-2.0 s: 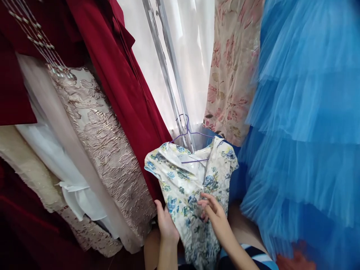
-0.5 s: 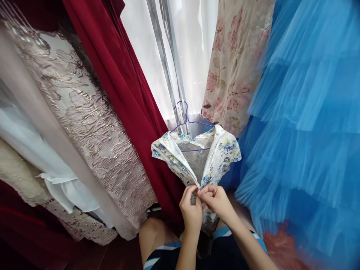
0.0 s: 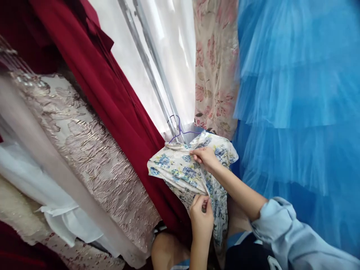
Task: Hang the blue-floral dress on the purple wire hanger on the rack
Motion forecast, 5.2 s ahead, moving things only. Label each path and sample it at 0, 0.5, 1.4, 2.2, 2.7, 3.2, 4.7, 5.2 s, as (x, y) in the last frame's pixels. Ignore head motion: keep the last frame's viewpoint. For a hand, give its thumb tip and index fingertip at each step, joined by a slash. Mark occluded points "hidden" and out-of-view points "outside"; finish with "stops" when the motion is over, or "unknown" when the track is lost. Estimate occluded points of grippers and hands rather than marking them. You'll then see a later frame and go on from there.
white blue-floral dress: (194, 176) (198, 179) (196, 182) (210, 188) (215, 205) (211, 218) (182, 190) (190, 193)
left hand: (209, 200)/(212, 203) (188, 175)/(182, 164) (154, 167)/(156, 169) (206, 178)/(210, 180) (206, 183)/(210, 184) (207, 189)/(210, 183) (145, 159)/(151, 158) (163, 149)/(167, 147)
right hand: (189, 150)/(193, 158) (191, 155)/(195, 161) (199, 180)/(203, 185) (196, 165)/(198, 154) (193, 173)/(196, 182) unknown

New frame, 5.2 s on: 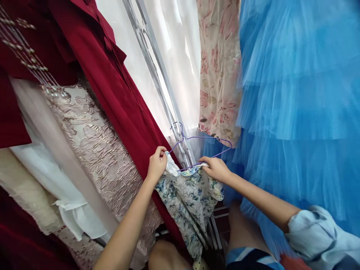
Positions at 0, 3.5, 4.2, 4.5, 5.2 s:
white blue-floral dress: (190, 199) (181, 207) (186, 194) (184, 191) (190, 187)
purple wire hanger: (187, 141) (175, 146) stops
right hand: (204, 166)/(200, 163) (198, 218)/(203, 227) (193, 180)/(197, 191) (190, 148)/(184, 156) (190, 163)/(194, 168)

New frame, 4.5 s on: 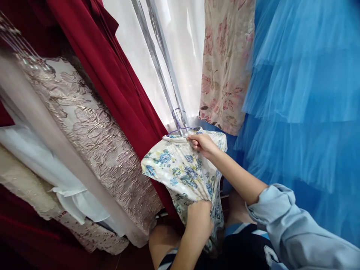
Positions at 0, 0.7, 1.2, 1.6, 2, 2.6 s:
white blue-floral dress: (187, 176) (194, 172) (197, 165) (214, 189) (215, 211) (187, 192)
left hand: (205, 216)/(210, 217) (176, 135)/(177, 139) (155, 164)/(156, 167) (204, 172)/(206, 177) (196, 191)/(206, 177) (141, 169)/(142, 172)
right hand: (193, 134)/(187, 142) (193, 150)/(196, 155) (193, 175)/(197, 178) (193, 164)/(196, 177) (203, 194)/(207, 191) (199, 150)/(193, 149)

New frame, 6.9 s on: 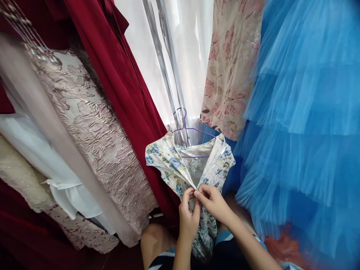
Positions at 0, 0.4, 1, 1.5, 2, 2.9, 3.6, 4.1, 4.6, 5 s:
white blue-floral dress: (192, 178) (190, 178) (199, 174) (195, 172) (197, 171) (210, 178) (209, 196) (209, 210) (186, 185) (187, 180)
purple wire hanger: (185, 130) (185, 130) (185, 130) (185, 130) (185, 130) (185, 130) (185, 130) (185, 130) (185, 130) (194, 128)
left hand: (197, 198)/(195, 189) (198, 199)/(198, 198) (189, 170)/(188, 161) (190, 137)/(190, 141) (179, 130)/(175, 129) (190, 162)/(190, 162) (199, 182)/(202, 176) (196, 201)/(194, 204) (151, 163)/(153, 163) (165, 141)/(164, 139)
right hand: (195, 194)/(201, 202) (189, 155)/(191, 164) (190, 138)/(191, 145) (188, 144)/(192, 150) (189, 149)/(192, 156) (195, 161)/(193, 170) unknown

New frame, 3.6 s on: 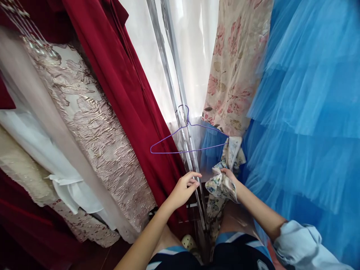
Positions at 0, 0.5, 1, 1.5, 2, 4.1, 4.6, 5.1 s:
white blue-floral dress: (209, 198) (208, 212) (186, 186) (187, 180) (197, 175) (192, 181) (177, 107) (158, 8)
purple wire hanger: (188, 131) (188, 131) (188, 131) (194, 128) (187, 126) (180, 106) (170, 21) outside
left hand: (199, 184)/(203, 178) (196, 202)/(193, 206) (151, 162)/(153, 162) (165, 141)/(164, 138) (171, 147)/(169, 153) (139, 141)/(144, 145) unknown

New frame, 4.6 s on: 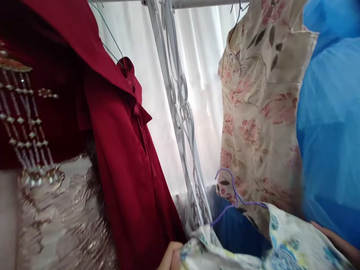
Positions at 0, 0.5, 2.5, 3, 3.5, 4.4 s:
white blue-floral dress: outside (211, 156) hidden (180, 224) (171, 227) (175, 209)
purple wire hanger: (219, 172) (210, 110) (174, 104) stops

